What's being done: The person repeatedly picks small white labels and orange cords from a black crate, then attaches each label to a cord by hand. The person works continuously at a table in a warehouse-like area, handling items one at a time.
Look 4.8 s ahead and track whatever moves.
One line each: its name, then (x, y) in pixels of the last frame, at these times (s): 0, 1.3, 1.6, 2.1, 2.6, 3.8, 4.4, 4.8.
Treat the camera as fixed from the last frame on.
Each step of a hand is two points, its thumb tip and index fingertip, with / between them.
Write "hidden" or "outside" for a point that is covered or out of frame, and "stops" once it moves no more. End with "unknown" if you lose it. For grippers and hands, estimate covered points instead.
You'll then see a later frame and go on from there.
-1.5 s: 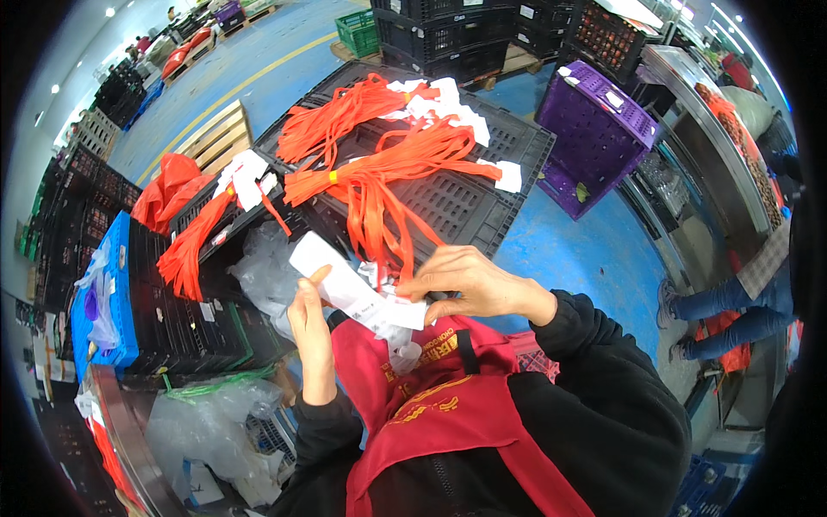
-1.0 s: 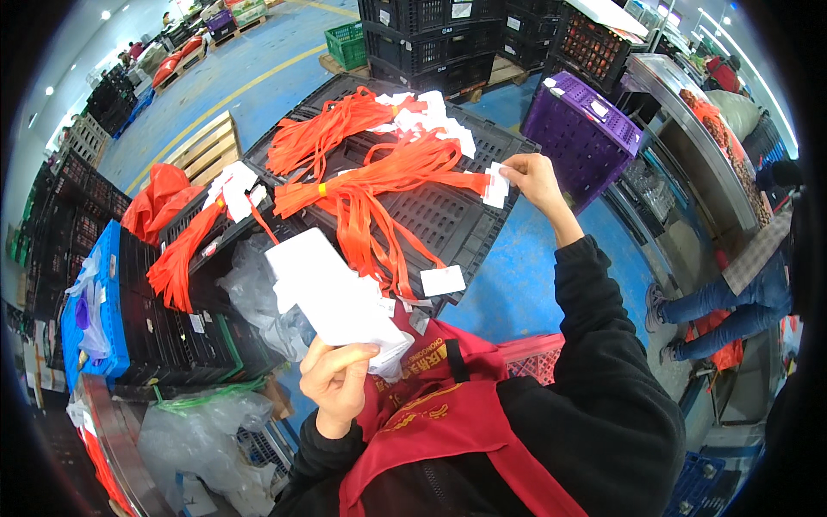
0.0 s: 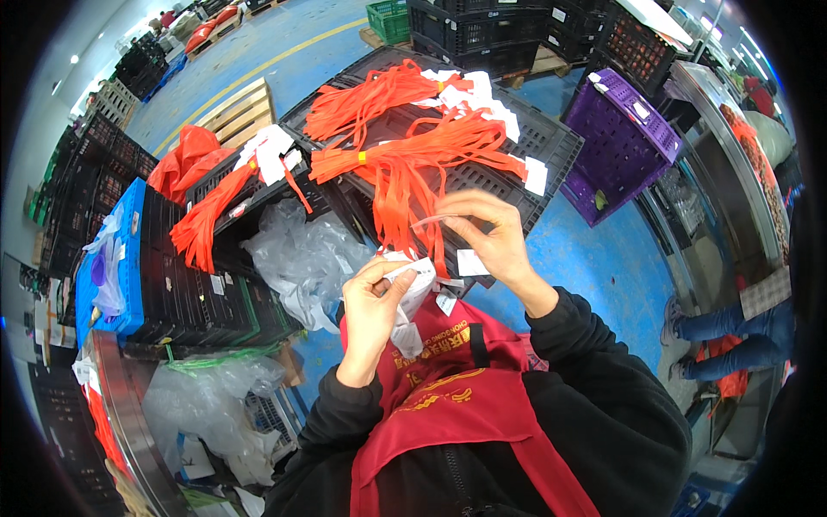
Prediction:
long white label strip: (408, 297) (387, 290) (404, 295) (408, 286) (413, 292) (367, 282) (421, 275) (420, 289)
white tag on orange cord: (432, 222) (455, 282) stops
white tag on orange cord: (535, 173) (535, 173) (539, 171) (463, 210) (428, 222) (413, 282) hidden hidden
white tag on orange cord: (535, 180) (535, 180) (535, 180) (535, 180) (535, 180) (535, 180) (518, 196) (451, 226)
left hand: (414, 274)/(412, 264) (397, 333)/(392, 304) (384, 290)/(390, 283) (401, 262)/(387, 232) (417, 269)/(414, 261) (357, 271)/(331, 242) (432, 287)/(421, 241) (423, 275)/(415, 251)
right hand: (448, 221)/(441, 209) (486, 228)/(488, 207) (531, 178)/(542, 164) (479, 215)/(471, 191) (444, 215)/(439, 204) (490, 223)/(485, 208) (517, 181)/(510, 177) (459, 241)/(446, 220)

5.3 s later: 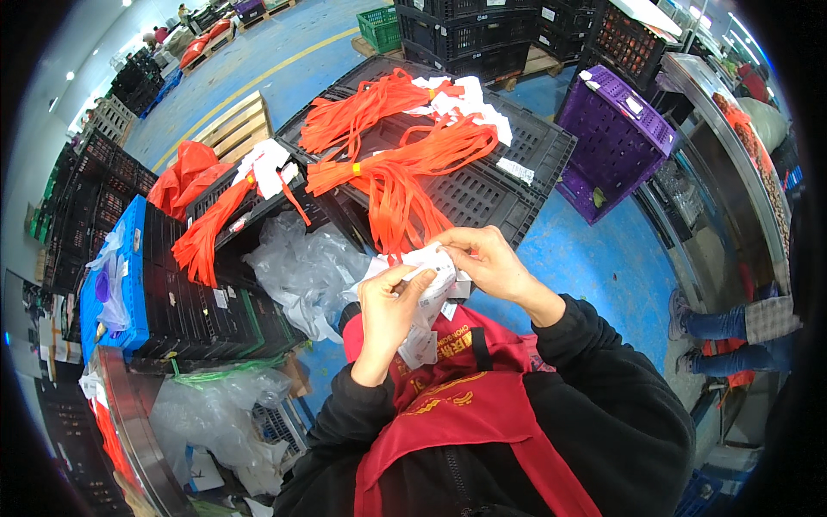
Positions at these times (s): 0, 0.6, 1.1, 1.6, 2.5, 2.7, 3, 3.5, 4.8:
long white label strip: (424, 295) (426, 293) (431, 298) (370, 307) (399, 285) (406, 296) (420, 293) (422, 297) (410, 283)
white tag on orange cord: (424, 255) (428, 256) (441, 244) hidden hidden hidden hidden hidden hidden
white tag on orange cord: hidden hidden hidden (501, 132) (461, 177) (434, 224) (413, 252) (414, 260) hidden
left hand: (430, 274)/(424, 269) (429, 269)/(429, 266) (406, 272)/(415, 274) (372, 325)/(350, 310) (407, 273)/(387, 249) (410, 272)/(398, 250) (419, 275)/(415, 270) (419, 272)/(415, 271) (417, 288)/(401, 246)
right hand: (443, 252)/(431, 245) (449, 258)/(434, 250) (456, 231)/(451, 226) (500, 146)/(505, 145) (482, 186)/(481, 177) (446, 227)/(438, 220) (433, 246)/(425, 245) (435, 262)/(429, 256) (521, 122)/(521, 118)

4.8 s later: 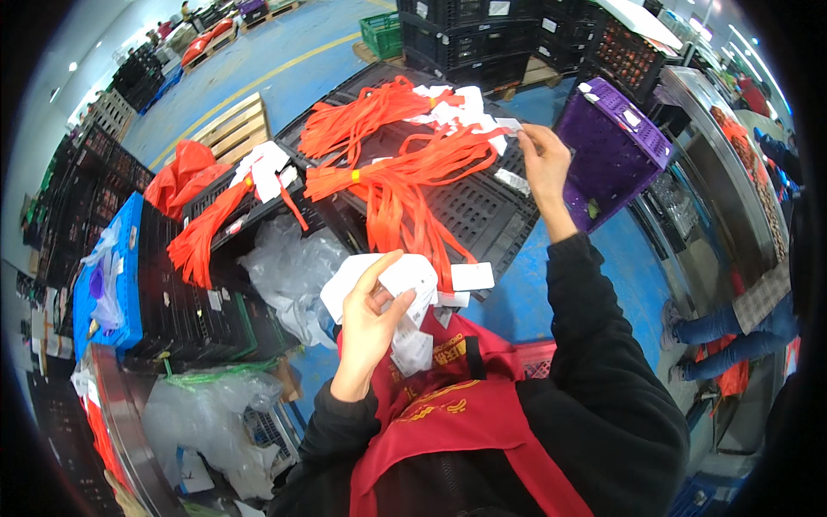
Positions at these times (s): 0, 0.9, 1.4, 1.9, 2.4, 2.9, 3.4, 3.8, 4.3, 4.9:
long white label strip: (407, 291) (412, 298) (393, 311) (352, 350) (333, 385) (313, 354) (307, 356) (345, 334) (353, 348) (383, 338)
white tag on orange cord: (508, 127) (415, 268) (430, 228) (490, 256) stops
left hand: (413, 296)/(399, 253) (411, 277)/(406, 278) (336, 272)/(374, 277) (316, 332)/(290, 292) (273, 386)/(267, 375) (292, 373)/(302, 344) (197, 338)/(184, 291) (324, 330)/(321, 315) (334, 321)/(333, 323) (235, 254)/(233, 252)
right hand: (520, 134)/(520, 130) (436, 264)/(422, 262) (453, 229)/(451, 222) (381, 361)/(380, 332) (405, 375)/(401, 368) (350, 359)/(328, 331) (343, 356)/(350, 360) (338, 328)/(341, 334) (341, 333)/(347, 330) (371, 306)/(368, 314)

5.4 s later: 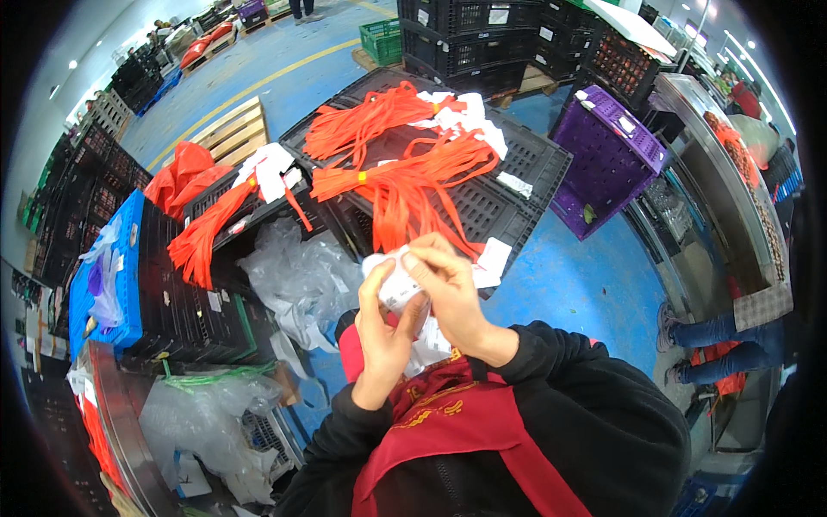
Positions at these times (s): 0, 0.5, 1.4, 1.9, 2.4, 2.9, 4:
long white label strip: (403, 295) (426, 307) (441, 318) (438, 309) (438, 308) (438, 313) (407, 323)
white tag on orange cord: hidden (497, 145) (441, 264) (433, 267) (437, 270) (437, 272) (497, 253)
left hand: (417, 299)/(379, 257) (424, 313)/(404, 280) (450, 293)/(448, 288) (444, 288)/(442, 279) (438, 280)/(439, 273) (438, 280)/(436, 273) (390, 352)/(392, 345)
right hand: (405, 261)/(396, 255) (491, 155)/(503, 147) (455, 263)/(448, 260) (459, 271)/(444, 261) (461, 273)/(448, 268) (461, 286)/(448, 272) (504, 209)/(502, 220)

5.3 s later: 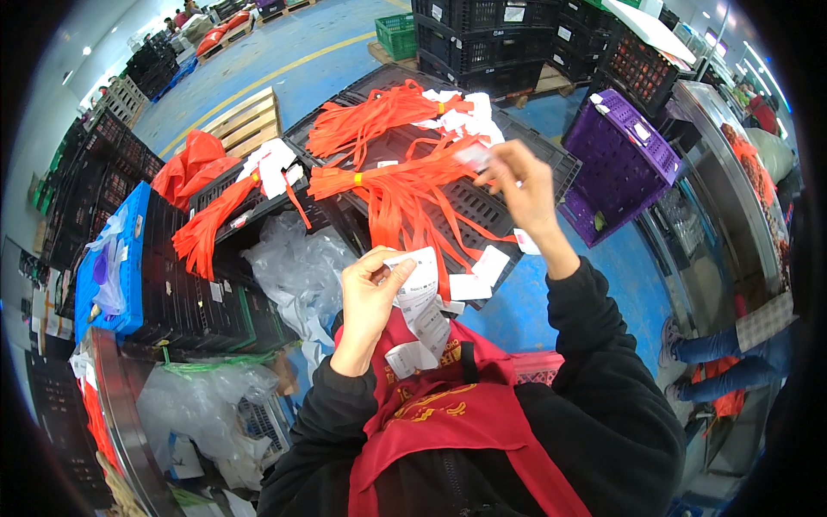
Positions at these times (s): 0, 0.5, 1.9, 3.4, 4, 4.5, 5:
long white label strip: (420, 304) (422, 312) (375, 318) (424, 308) (431, 299) (388, 291) (383, 298)
white tag on orange cord: (473, 158) (428, 261) (504, 261) hidden hidden hidden hidden
white tag on orange cord: hidden (516, 185) (516, 185) (434, 249) (437, 250) (449, 288) (455, 288)
left hand: (415, 266)/(413, 259) (427, 269)/(420, 267) (363, 324)/(347, 283) (431, 267)/(421, 266) (405, 257)/(404, 276) (371, 282)/(360, 266) (365, 284)/(362, 271)
right hand: (491, 164)/(486, 160) (451, 257)/(433, 251) (521, 258)/(521, 246) (450, 247)/(439, 240) (455, 245)/(455, 241) (463, 297)/(463, 287) (485, 160)/(494, 156)

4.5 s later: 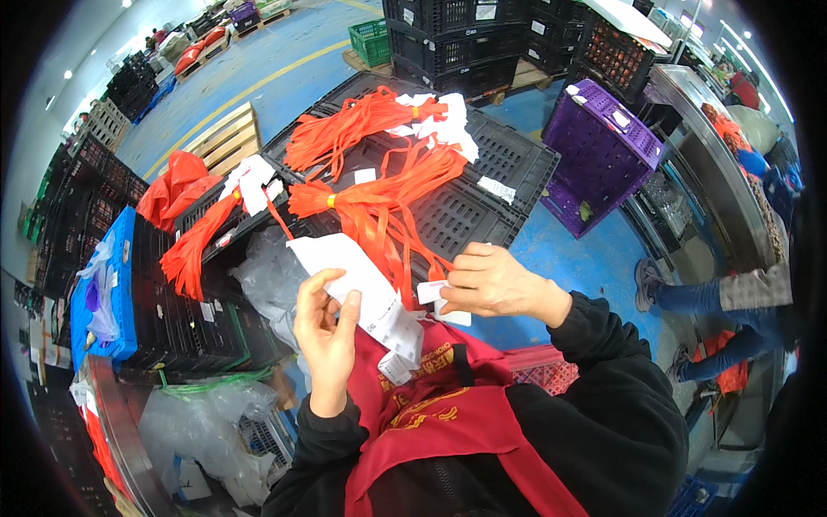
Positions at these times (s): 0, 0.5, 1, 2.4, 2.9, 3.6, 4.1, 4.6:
long white label strip: (372, 300) (368, 308) (382, 335) (414, 322) (373, 317) (405, 305) (401, 306) (423, 305)
white tag on orange cord: hidden (466, 149) (471, 142) (406, 273) (414, 289) (488, 258) (488, 258) hidden
white tag on orange cord: hidden hidden hidden hidden hidden (463, 146) (468, 145) (416, 243)
left hand: (355, 292)/(342, 277) (348, 295)/(345, 282) (378, 306)/(378, 295) (409, 283)/(399, 277) (334, 271)/(325, 251) (391, 292)/(375, 259) (387, 283)/(365, 251) (414, 278)/(408, 274)
right hand: (448, 300)/(447, 291) (462, 161)/(472, 156) (483, 146)/(488, 144) (423, 266)/(416, 266) (442, 291)/(436, 281) (462, 158)/(473, 147) (471, 147)/(476, 143) (426, 238)/(420, 233)

